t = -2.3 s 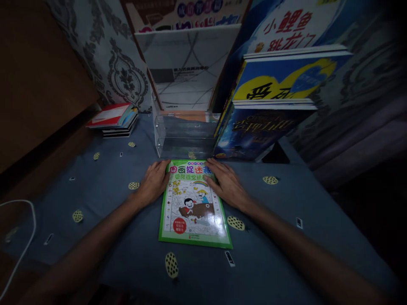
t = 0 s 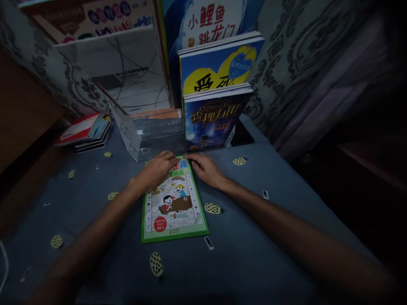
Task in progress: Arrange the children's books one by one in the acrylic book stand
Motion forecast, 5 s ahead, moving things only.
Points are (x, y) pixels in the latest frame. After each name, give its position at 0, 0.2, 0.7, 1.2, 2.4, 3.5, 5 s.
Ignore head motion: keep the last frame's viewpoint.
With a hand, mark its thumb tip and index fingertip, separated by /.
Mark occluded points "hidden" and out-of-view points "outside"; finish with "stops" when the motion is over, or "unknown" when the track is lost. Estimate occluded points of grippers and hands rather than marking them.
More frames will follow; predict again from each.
green children's picture book: (173, 199) (173, 199) (173, 199) (173, 199) (173, 199) (168, 200) (125, 169)
left hand: (170, 167)/(180, 163) (175, 170)/(186, 162) (186, 200)/(199, 193) (184, 235)/(210, 237) (148, 173)/(155, 167) (148, 178)/(154, 176) (96, 159)/(108, 168)
right hand: (192, 163)/(181, 158) (192, 162)/(180, 158) (191, 164)/(180, 160) (188, 165)/(179, 162) (149, 246)/(139, 233) (182, 202)/(176, 185) (154, 161)/(147, 162)

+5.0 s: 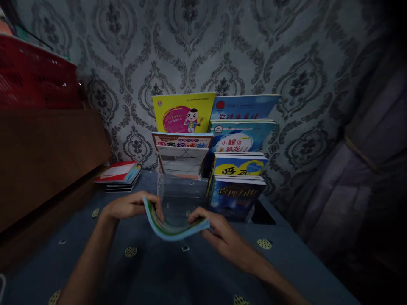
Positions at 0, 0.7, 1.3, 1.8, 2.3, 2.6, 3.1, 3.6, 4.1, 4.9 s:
green children's picture book: (175, 227) (185, 221) (179, 161) (184, 145) (182, 150) stops
left hand: (162, 214)/(162, 222) (157, 196)/(155, 207) (155, 151)/(153, 156) (161, 143)/(163, 136) (163, 142)/(163, 141) (160, 143)/(158, 143) (161, 145)/(163, 147) (161, 144)/(162, 148) (163, 148)/(161, 151) (163, 150)/(163, 152)
right hand: (196, 225)/(189, 224) (206, 213)/(200, 212) (202, 164)/(195, 157) (203, 149)/(197, 134) (207, 135)/(205, 114) (205, 135)/(194, 121) (204, 135)/(196, 121) (204, 132)/(194, 123) (207, 135)/(195, 121) (207, 133)/(197, 121)

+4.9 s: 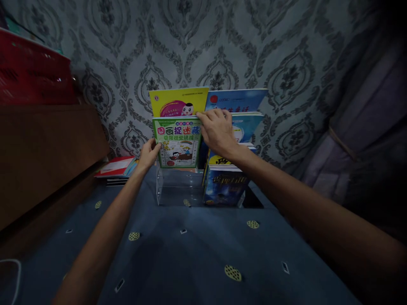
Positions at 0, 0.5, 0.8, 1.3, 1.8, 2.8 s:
left hand: (161, 144)/(161, 146) (160, 145)/(159, 147) (161, 146)/(159, 149) (161, 148)/(158, 149) (154, 156)/(153, 152) (124, 178)/(125, 173)
right hand: (202, 126)/(193, 115) (202, 127)/(191, 116) (202, 129)/(192, 117) (203, 131)/(192, 117) (203, 149)/(192, 131) (191, 238)/(180, 239)

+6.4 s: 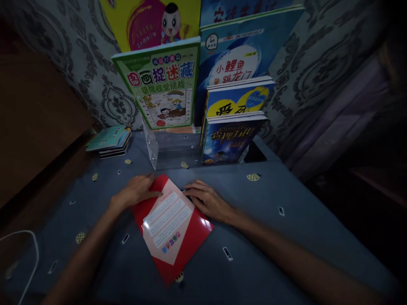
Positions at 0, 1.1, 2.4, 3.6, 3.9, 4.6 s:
red and pink children's book: (169, 225) (204, 215) (220, 214) stops
left hand: (161, 192)/(155, 186) (169, 213)/(178, 187) (194, 186)/(197, 180) (214, 186)/(218, 174) (217, 186)/(219, 174) (228, 183)/(230, 174)
right hand: (190, 195)/(180, 196) (218, 184)/(209, 177) (222, 183)/(216, 174) (220, 185)/(216, 172) (223, 184)/(216, 171) (237, 181)/(225, 168)

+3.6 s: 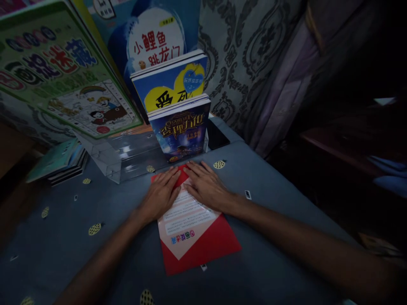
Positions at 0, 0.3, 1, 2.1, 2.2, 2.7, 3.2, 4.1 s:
left hand: (179, 187)/(182, 172) (182, 186)/(184, 172) (192, 180)/(195, 168) (195, 185)/(200, 174) (195, 186)/(202, 177) (197, 192)/(205, 182) (201, 201)/(209, 188) (214, 231)/(219, 208)
right hand: (185, 184)/(181, 169) (189, 181)/(181, 169) (200, 175)/(187, 164) (207, 191)/(195, 184) (208, 193)/(195, 186) (211, 201)/(197, 195) (216, 211)/(202, 205) (232, 247)/(218, 235)

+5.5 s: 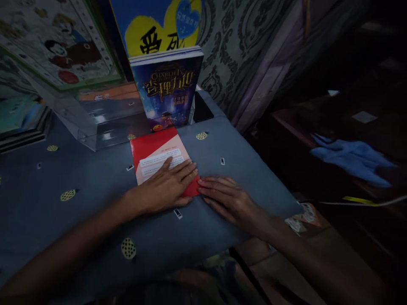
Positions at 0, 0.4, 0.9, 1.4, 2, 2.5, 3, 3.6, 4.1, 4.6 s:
red and pink children's book: (163, 166) (163, 169) (163, 169) (161, 168) (163, 168) (161, 169) (162, 170) (169, 200) (173, 201) (157, 183)
left hand: (194, 197)/(202, 175) (190, 198)/(200, 187) (185, 212)/(196, 199) (146, 229)/(155, 212) (139, 231)/(150, 215) (143, 220)/(150, 206) (145, 217)/(152, 202) (139, 208)/(139, 189) (140, 195)/(138, 175) (121, 190)/(126, 160)
right hand: (205, 198)/(192, 191) (208, 202)/(195, 198) (206, 208)/(197, 205) (169, 232)/(154, 221) (187, 222)/(170, 209) (163, 217)/(149, 203) (134, 163)/(126, 156) (144, 191)/(133, 177) (170, 189)/(164, 172) (179, 173)/(176, 157)

